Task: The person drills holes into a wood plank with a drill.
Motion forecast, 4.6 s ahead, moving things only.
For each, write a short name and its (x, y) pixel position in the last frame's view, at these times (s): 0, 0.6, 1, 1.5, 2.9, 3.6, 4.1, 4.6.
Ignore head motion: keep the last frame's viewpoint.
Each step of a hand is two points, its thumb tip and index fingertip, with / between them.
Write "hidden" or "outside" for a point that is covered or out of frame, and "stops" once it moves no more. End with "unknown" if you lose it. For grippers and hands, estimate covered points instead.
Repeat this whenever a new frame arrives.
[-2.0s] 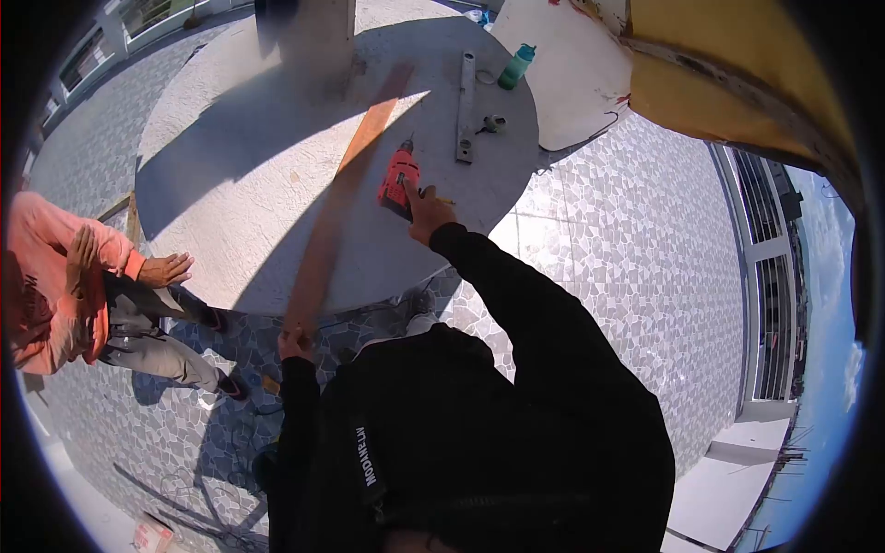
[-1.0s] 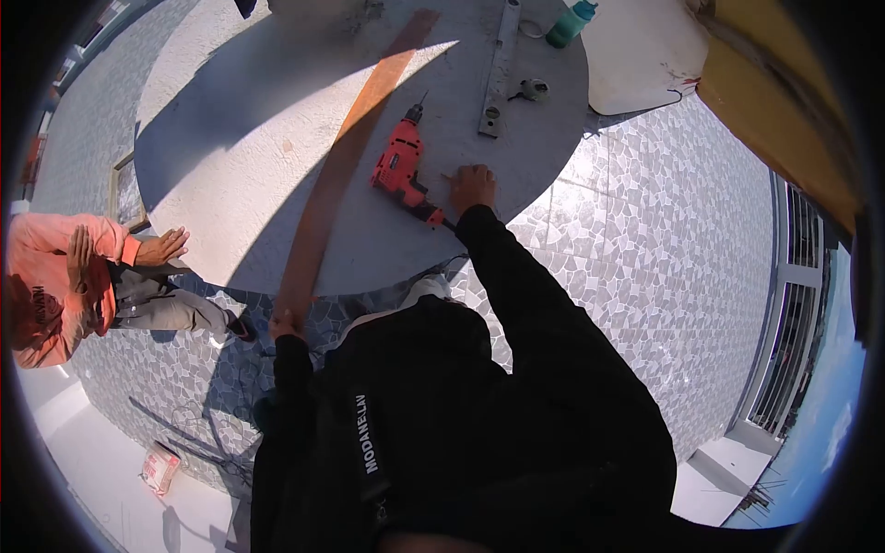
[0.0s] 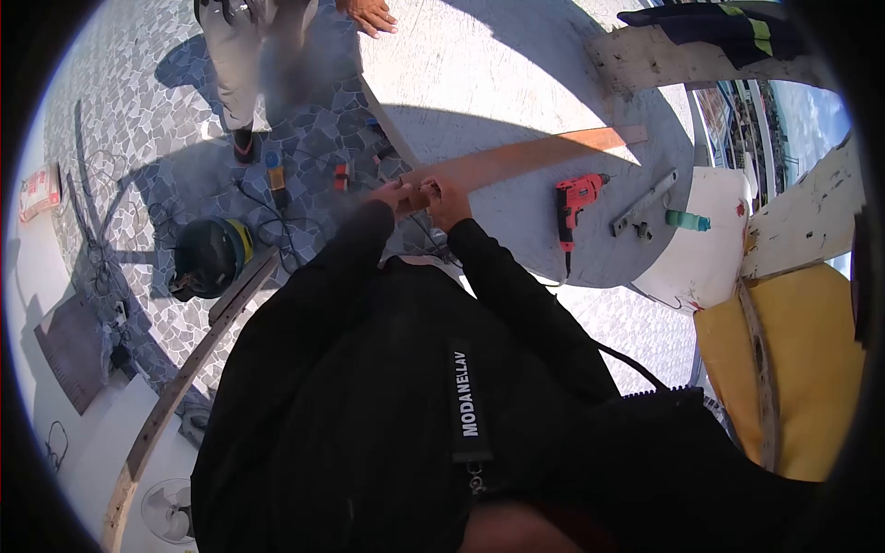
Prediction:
long reddish-brown wood plank: (514, 159) (503, 160) (506, 162) (522, 162) (518, 129) (548, 151) (496, 281) (450, 285)
tape measure: (643, 229) (643, 229) (643, 229) (643, 229) (644, 234) (649, 247) (511, 257) (498, 289)
left hand: (408, 181)/(412, 179) (417, 185)/(419, 181) (417, 180)/(418, 176) (410, 183)/(408, 178) (355, 152)/(361, 153) (392, 172)/(367, 164) (427, 299)/(420, 282) (311, 361)/(313, 344)
right hand: (425, 187)/(426, 186) (417, 190)/(420, 186) (414, 188)/(420, 185) (418, 193)/(426, 191) (643, 239)/(650, 242) (664, 245)/(658, 240) (534, 230)/(502, 232) (525, 267)/(500, 245)

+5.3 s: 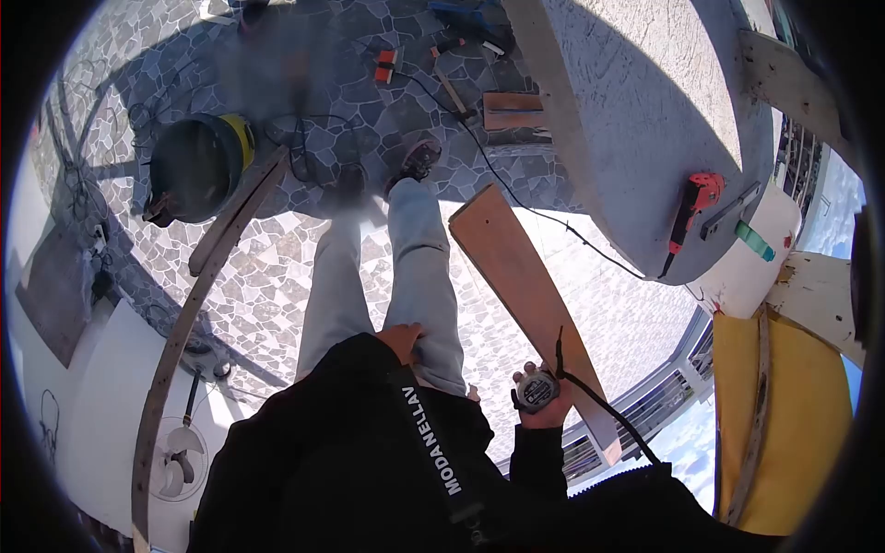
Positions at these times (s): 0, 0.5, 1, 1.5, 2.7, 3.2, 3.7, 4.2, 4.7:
long reddish-brown wood plank: (536, 311) (505, 218) (503, 179) (528, 185) (523, 150) (523, 151) (529, 170) (530, 183) (528, 187)
tape measure: (536, 391) (500, 260) (507, 208) (512, 211) (512, 182) (508, 185) (510, 190) (505, 189) (501, 191)
small metal nail: hidden hidden hidden hidden (450, 61) (484, 64) (497, 72) hidden hidden
left hand: (419, 358)/(419, 337) (413, 201)/(414, 204) (461, 54)/(460, 53) (484, 55)/(485, 47) (461, 60)/(467, 59) (481, 59)/(486, 55) (497, 69)/(502, 69) (470, 70)/(472, 71) (458, 79)/(460, 79)
right hand: (572, 372)/(550, 358) (529, 255)/(513, 248) (524, 210)/(522, 197) (534, 213)/(533, 205) (534, 184)/(530, 177) (528, 184)/(525, 173) (526, 188)/(525, 176) (519, 183)/(524, 177) (516, 183)/(525, 179)

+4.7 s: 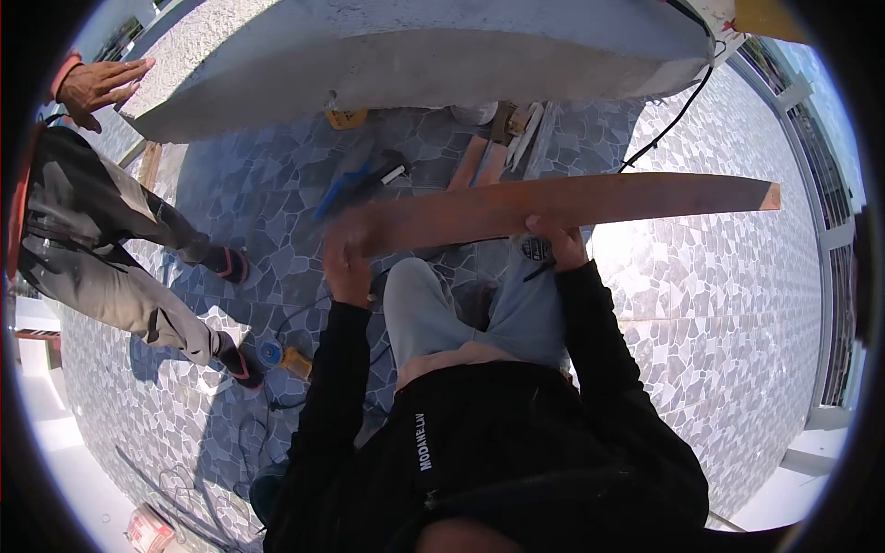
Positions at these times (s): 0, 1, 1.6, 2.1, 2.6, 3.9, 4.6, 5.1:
long reddish-brown wood plank: (546, 205) (751, 128) outside outside outside outside stops
tape measure: (535, 247) (782, 274) (636, 39) outside outside stops
small metal nail: hidden (317, 499) (107, 429) hidden hidden hidden hidden hidden
left hand: (350, 235)/(355, 232) (368, 496)/(349, 491) (147, 394)/(147, 370) (334, 71)/(314, 98) (270, 186)/(241, 217) (396, 124)/(387, 132) (403, 149)/(379, 156) (407, 146)/(373, 152)
right hand: (535, 221)/(536, 203) (781, 201)/(722, 171) outside outside outside unknown

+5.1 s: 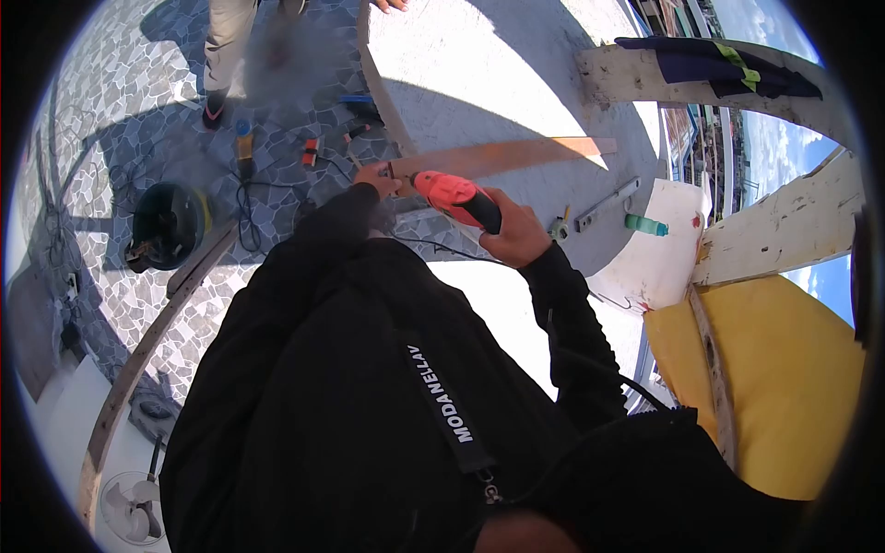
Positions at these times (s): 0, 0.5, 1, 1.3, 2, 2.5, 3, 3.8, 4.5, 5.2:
long reddish-brown wood plank: (498, 156) (494, 156) (498, 155) (526, 153) (493, 158) (533, 151) (497, 154) stops
red electric drill: (454, 195) (464, 189) (437, 181) (455, 162) (437, 197) (454, 157) (450, 191) (456, 186) (547, 230) (552, 241)
left hand: (398, 184)/(393, 169) (399, 180)/(386, 169) (401, 182)/(387, 169) (400, 181)/(388, 169) (399, 180)/(384, 168) (397, 178)/(384, 165) (398, 175)/(383, 164) (394, 170)/(381, 158) (360, 154)/(358, 148) (416, 147)/(414, 144)
right hand: (485, 232)/(484, 193) (493, 225)/(493, 199) (474, 210)/(464, 172) (490, 188)/(485, 173) (463, 235)/(466, 198) (487, 185)/(483, 173) (469, 229)/(476, 199) (468, 224)/(475, 202) (537, 269)/(543, 255) (539, 275)/(541, 266)

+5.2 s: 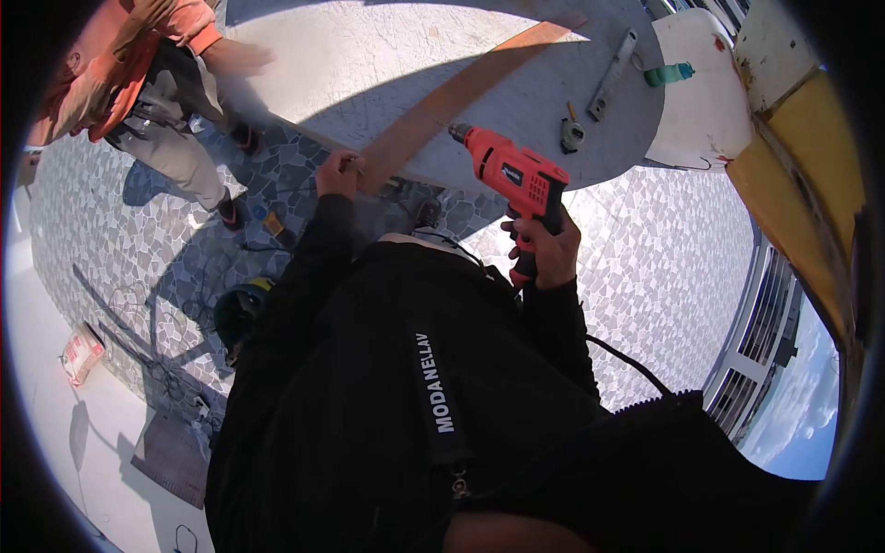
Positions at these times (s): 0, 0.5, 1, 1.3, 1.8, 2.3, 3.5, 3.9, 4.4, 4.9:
long reddish-brown wood plank: (454, 97) (447, 100) (447, 103) (464, 90) (441, 110) (444, 95) (488, 68) (496, 62) (452, 98) (451, 98)
red electric drill: (516, 174) (516, 171) (517, 172) (519, 171) (542, 139) (431, 191) (344, 160) (337, 157) (391, 183) (379, 183)
left hand: (360, 160)/(357, 159) (368, 175)/(364, 169) (363, 167)/(365, 161) (366, 169)/(362, 163) (368, 166)/(350, 156) (354, 171)/(353, 170) (359, 178)/(356, 183) stops
right hand: (522, 220)/(526, 205) (523, 219)/(528, 204) (522, 219)/(527, 200) (526, 220)/(530, 193) (552, 205)/(546, 174) (458, 228)/(456, 198) (373, 167)/(379, 152) (366, 162)/(372, 147) (423, 208)/(416, 168) (412, 205)/(402, 164)

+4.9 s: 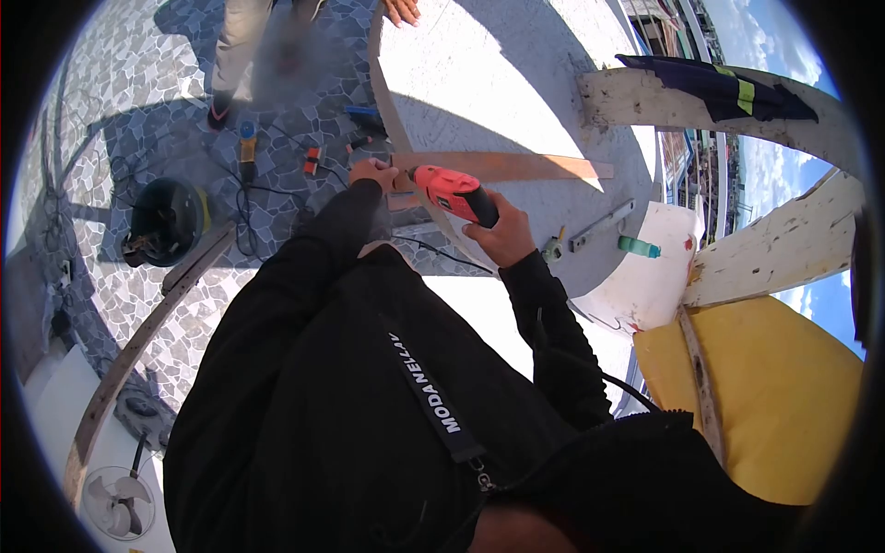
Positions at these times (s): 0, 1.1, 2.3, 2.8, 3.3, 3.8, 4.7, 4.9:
long reddish-brown wood plank: (498, 166) (502, 164) (506, 163) (516, 164) (510, 164) (513, 163) (543, 179) (543, 180)
red electric drill: (454, 192) (460, 183) (450, 179) (468, 173) (449, 173) (487, 193) (548, 264) (546, 261)
small metal nail: hidden hidden hidden hidden hidden hidden (394, 126) (411, 141)
left hand: (395, 168)/(384, 172) (397, 166)/(386, 170) (397, 168)/(387, 170) (396, 167)/(385, 169) (397, 167)/(387, 170) (397, 161)/(384, 166) (399, 131)/(402, 127) (420, 146)/(417, 143)
right hand: (469, 228)/(480, 193) (474, 214)/(485, 187) (470, 209)/(479, 177) (481, 202)/(489, 189) (462, 200)/(475, 173) (491, 231)/(499, 222) (537, 287)/(534, 285) (535, 287)/(533, 284)

